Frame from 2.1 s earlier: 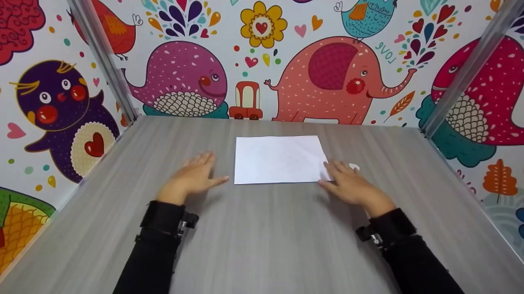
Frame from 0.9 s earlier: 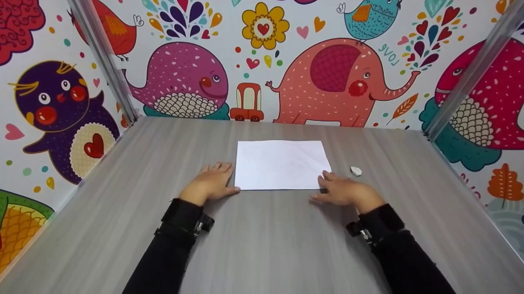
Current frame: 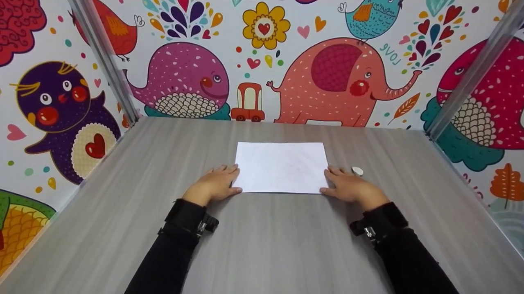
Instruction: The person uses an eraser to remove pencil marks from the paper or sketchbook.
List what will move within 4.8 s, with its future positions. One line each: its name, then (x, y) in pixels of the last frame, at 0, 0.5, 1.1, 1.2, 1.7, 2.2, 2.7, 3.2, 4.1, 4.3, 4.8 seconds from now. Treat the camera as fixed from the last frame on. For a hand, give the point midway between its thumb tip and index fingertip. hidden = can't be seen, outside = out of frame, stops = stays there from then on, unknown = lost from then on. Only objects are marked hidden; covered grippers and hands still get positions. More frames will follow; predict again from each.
white sheet of paper: (281, 167) (282, 173) (283, 185) (284, 188) (285, 203) (287, 206) (289, 207) (294, 210) (301, 217) stops
right hand: (322, 183) (322, 193) (328, 207) (329, 211) (335, 228) (337, 232) (340, 233) (347, 238) (356, 172) (354, 172) (358, 178)

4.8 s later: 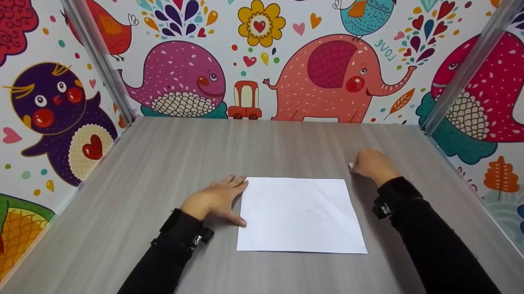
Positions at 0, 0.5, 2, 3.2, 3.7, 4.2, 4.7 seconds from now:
small white eraser: (352, 166) (350, 165) (256, 182) stops
right hand: (355, 174) (354, 170) (258, 191) (259, 194) (261, 193) (261, 192) (260, 189)

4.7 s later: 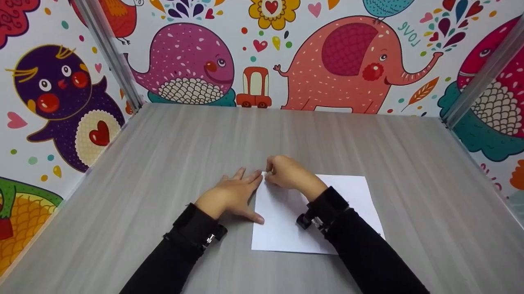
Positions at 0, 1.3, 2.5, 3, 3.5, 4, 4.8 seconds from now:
right hand: (267, 181) (267, 187) (268, 190) (269, 190) (271, 186) (268, 192) (270, 187)

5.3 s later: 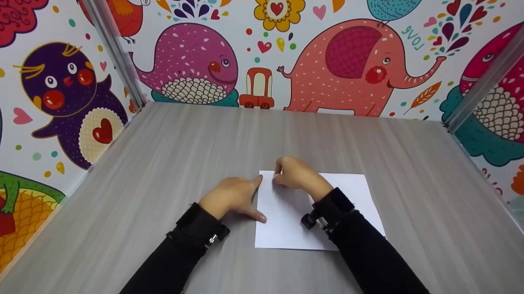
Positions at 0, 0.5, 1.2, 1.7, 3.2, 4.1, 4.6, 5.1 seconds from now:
small white eraser: (279, 172) (276, 176) (269, 180) (271, 176) (273, 177) (268, 180) (266, 183) (266, 184)
right hand: (275, 185) (273, 188) (268, 193) (270, 190) (271, 187) (266, 193) stops

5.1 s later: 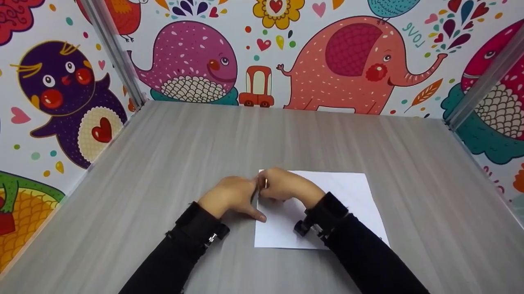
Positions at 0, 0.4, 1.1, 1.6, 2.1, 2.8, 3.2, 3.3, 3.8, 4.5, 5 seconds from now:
small white eraser: (265, 183) (265, 183) (267, 179) (263, 184) (263, 185) (271, 176) (270, 176) (268, 178) (268, 177) (273, 176) (274, 174)

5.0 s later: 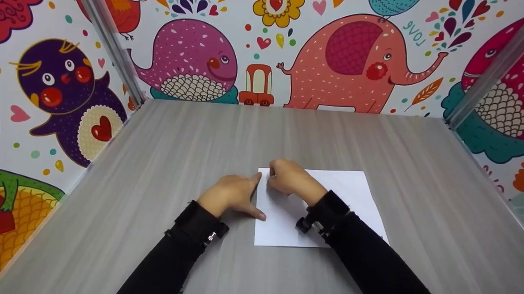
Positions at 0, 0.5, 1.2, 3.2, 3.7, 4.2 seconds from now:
small white eraser: (273, 173) (272, 174) (263, 184) (268, 179) (267, 180) (270, 176)
right hand: (270, 187) (270, 186) (261, 195) (268, 190) (267, 192) (269, 188)

